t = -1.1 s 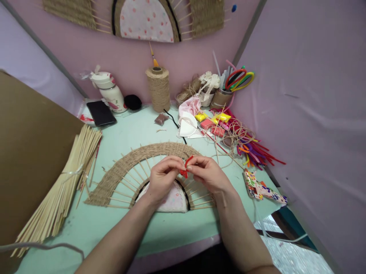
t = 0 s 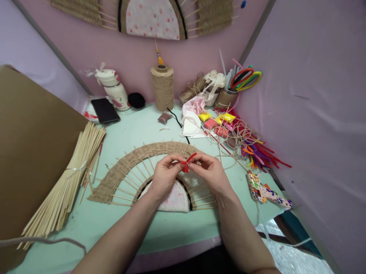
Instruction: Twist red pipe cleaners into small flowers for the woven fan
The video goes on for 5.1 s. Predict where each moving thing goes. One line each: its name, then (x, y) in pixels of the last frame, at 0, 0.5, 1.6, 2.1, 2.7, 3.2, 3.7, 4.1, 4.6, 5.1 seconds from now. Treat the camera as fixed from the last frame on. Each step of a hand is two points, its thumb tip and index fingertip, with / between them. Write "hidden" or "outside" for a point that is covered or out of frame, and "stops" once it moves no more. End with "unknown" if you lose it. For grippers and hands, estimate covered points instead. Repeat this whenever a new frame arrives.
red pipe cleaner flower: (186, 164) (187, 163) (191, 178) (191, 176) (191, 174) (191, 173) (193, 174) (194, 175) (193, 179) (195, 180)
left hand: (187, 163)/(184, 162) (188, 164)/(185, 161) (192, 176)/(189, 171) (193, 173)/(189, 171) (192, 171)/(189, 168) (192, 178)/(188, 170) (195, 173)/(191, 172) (195, 173)/(192, 172) (196, 179)/(192, 174) (195, 176)/(194, 177)
right hand: (189, 164)/(189, 164) (188, 164)/(190, 163) (200, 182)/(188, 184) (197, 173)/(196, 169) (193, 172)/(192, 172) (198, 182)/(189, 181) (196, 171)/(196, 172) (194, 174)/(198, 177) (202, 184)/(193, 185) (197, 178)/(197, 177)

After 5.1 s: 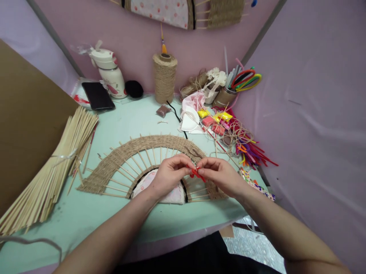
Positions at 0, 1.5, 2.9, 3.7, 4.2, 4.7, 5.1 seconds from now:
red pipe cleaner flower: (196, 173) (190, 162) (186, 159) (186, 161) (184, 158) stops
left hand: (196, 169)/(195, 170) (191, 162)/(185, 155) (188, 159)/(184, 150) (187, 161)/(183, 150) (183, 158)/(178, 147) (186, 160)/(182, 150) (184, 158)/(180, 149)
right hand: (197, 171)/(197, 170) (195, 164)/(192, 160) (190, 160)/(189, 161) (188, 157)/(187, 159) (189, 154)/(184, 150) (188, 158)/(184, 158) (188, 156)/(184, 156)

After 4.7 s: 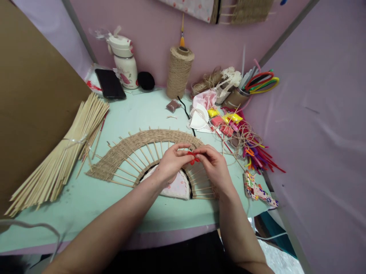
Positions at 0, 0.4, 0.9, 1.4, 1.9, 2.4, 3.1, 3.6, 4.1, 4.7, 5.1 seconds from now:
red pipe cleaner flower: (194, 157) (192, 156) (192, 156) (193, 156) (194, 154) (196, 152) (194, 152) (193, 148) (197, 152) (196, 154) (195, 149)
left hand: (196, 156)/(191, 146) (194, 154)/(189, 145) (193, 162)/(191, 145) (194, 156)/(188, 144) (193, 151)/(189, 141) (192, 148)/(189, 141) (195, 152)/(192, 151) (192, 152)/(195, 148) (191, 154)/(196, 147) (193, 157)/(194, 163) (194, 151)/(196, 158)
right hand: (198, 154)/(193, 154) (198, 152)/(194, 152) (194, 155)/(193, 159) (200, 153)/(198, 151) (198, 153)/(199, 150) (200, 152)/(200, 152) (196, 151)/(195, 151) (197, 155)/(195, 151) (200, 154)/(198, 155) (198, 156)/(197, 157) (210, 151)/(206, 146)

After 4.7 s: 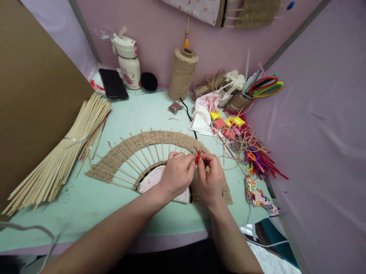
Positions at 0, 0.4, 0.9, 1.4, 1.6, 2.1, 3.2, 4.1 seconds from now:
red pipe cleaner flower: (198, 158) (197, 153) (193, 151) (193, 152) (195, 153) (198, 159) (201, 159) (203, 164)
left hand: (194, 161)/(195, 167) (196, 155)/(198, 162) (195, 156)/(198, 152) (198, 156)/(198, 154) (198, 155)/(198, 155) (193, 157)/(201, 160) (202, 159)/(201, 168) (203, 168)/(204, 170)
right hand: (200, 160)/(198, 160) (212, 155)/(209, 150) (196, 159)/(202, 151) (198, 159)/(201, 153) (205, 155)/(204, 153) (204, 158)/(202, 163) (209, 156)/(209, 148) (206, 158)/(202, 156)

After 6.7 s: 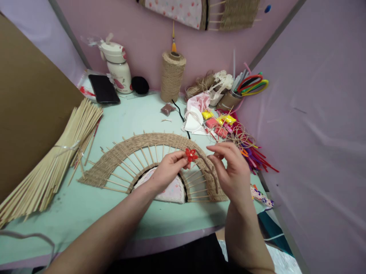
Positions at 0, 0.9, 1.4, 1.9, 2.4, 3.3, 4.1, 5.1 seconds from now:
red pipe cleaner flower: (190, 156) (188, 160) (188, 154) (189, 157) (191, 161) (189, 161) (195, 167) (193, 162)
left hand: (193, 160)/(193, 164) (187, 163)/(190, 171) (190, 156)/(192, 157) (189, 156)/(192, 155) (185, 158)/(194, 158) (186, 159)/(193, 160) (192, 167)/(194, 173) (195, 165)/(195, 166)
right hand: (209, 156)/(203, 151) (191, 165)/(186, 162) (197, 161)/(195, 148) (197, 156)/(196, 154) (195, 161)/(198, 167) (195, 158)/(193, 159) (198, 162)/(193, 163) (188, 174)/(187, 148)

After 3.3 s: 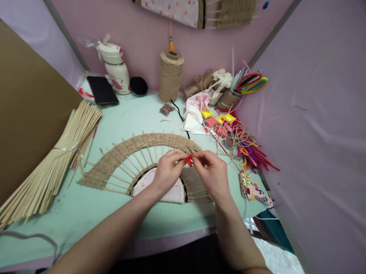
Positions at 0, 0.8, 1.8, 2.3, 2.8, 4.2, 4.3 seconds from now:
red pipe cleaner flower: (189, 161) (195, 167) (193, 162) (187, 151) (187, 152) stops
left hand: (186, 159)/(192, 160) (192, 167)/(194, 173) (194, 165)/(195, 166) (188, 154)/(192, 152) (185, 155)/(189, 157) (188, 155)/(190, 156) (189, 154)/(190, 154)
right hand: (195, 157)/(193, 159) (197, 162)/(192, 163) (188, 174)/(186, 148) (192, 156)/(190, 154) (194, 154)/(191, 148) (195, 156)/(194, 144) (189, 162)/(189, 143)

